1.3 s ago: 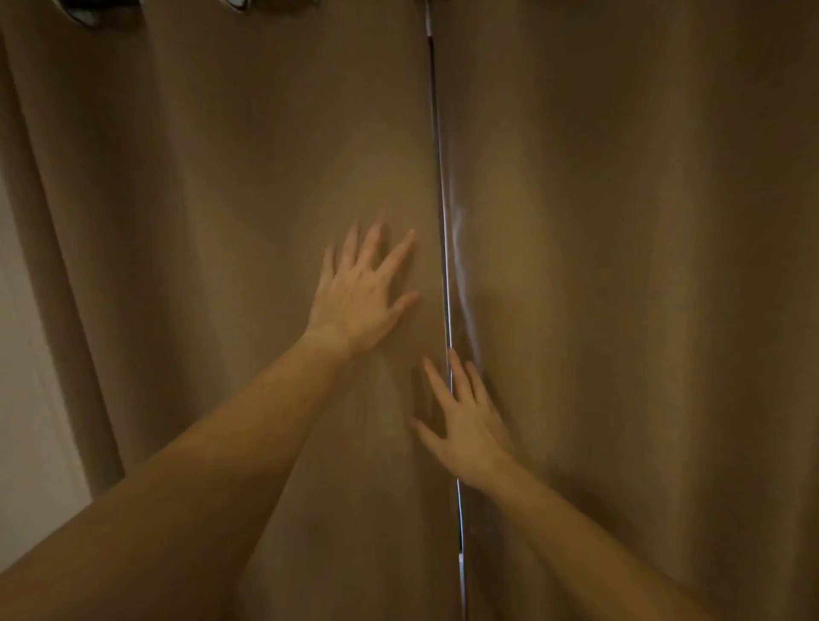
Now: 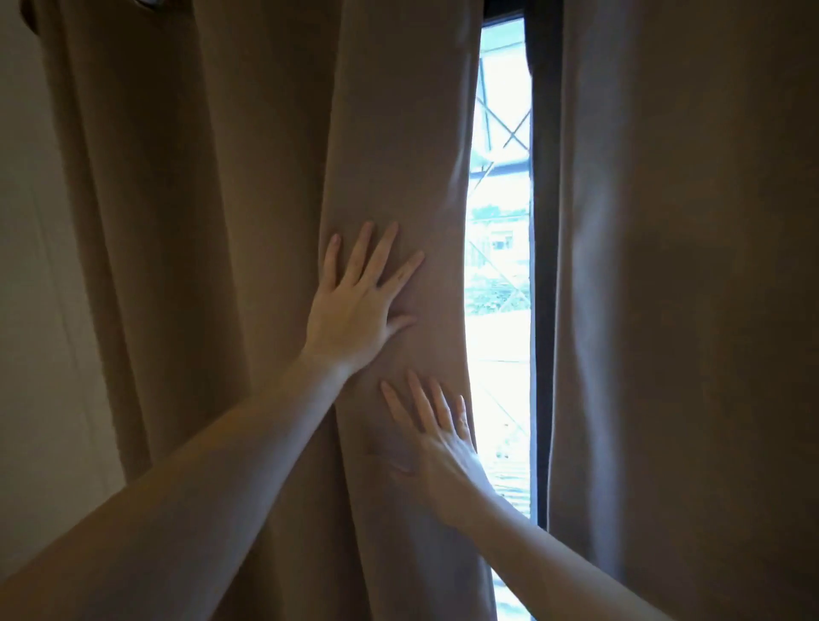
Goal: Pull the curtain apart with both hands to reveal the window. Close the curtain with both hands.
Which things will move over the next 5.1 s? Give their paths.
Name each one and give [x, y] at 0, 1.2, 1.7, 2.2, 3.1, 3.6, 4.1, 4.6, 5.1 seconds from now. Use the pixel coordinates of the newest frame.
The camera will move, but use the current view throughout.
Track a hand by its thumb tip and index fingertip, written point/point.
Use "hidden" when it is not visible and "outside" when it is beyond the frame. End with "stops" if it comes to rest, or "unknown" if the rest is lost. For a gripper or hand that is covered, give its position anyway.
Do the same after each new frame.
brown curtain panel: [288, 307] [152, 300] [123, 307] [106, 314] [154, 344] [157, 380] [178, 383] [178, 383] hidden
brown curtain panel: [691, 307] [691, 307] [691, 307] [691, 307] [691, 307] [691, 307] [691, 307] [691, 307] outside
left hand: [418, 309]/[418, 242] [186, 302]/[178, 247] [149, 295]/[138, 246] [127, 291]/[117, 244] [175, 306]/[169, 267] [239, 314]/[233, 271] [355, 326]/[346, 270] [491, 287]/[486, 222] [628, 269]/[625, 184]
right hand: [379, 459]/[389, 382] [133, 418]/[153, 359] [105, 406]/[126, 353] [81, 408]/[101, 354] [145, 451]/[161, 392] [238, 479]/[249, 413] [340, 493]/[351, 420] [435, 446]/[456, 379] [530, 429]/[556, 365]

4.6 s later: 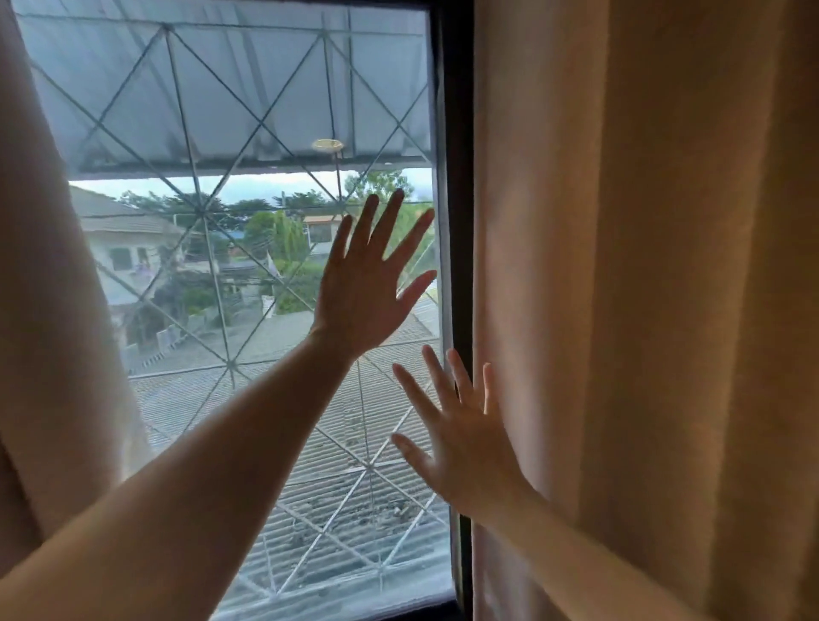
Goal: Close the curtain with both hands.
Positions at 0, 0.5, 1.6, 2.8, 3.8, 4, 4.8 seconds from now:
brown curtain panel: [646, 307] [622, 296] outside outside outside outside outside
left hand: [437, 265]/[426, 203] [547, 246]/[541, 176] [701, 235]/[687, 172] outside outside outside outside
right hand: [392, 431]/[404, 360] [472, 393]/[488, 332] [620, 366]/[626, 317] [739, 321]/[759, 283] outside outside outside

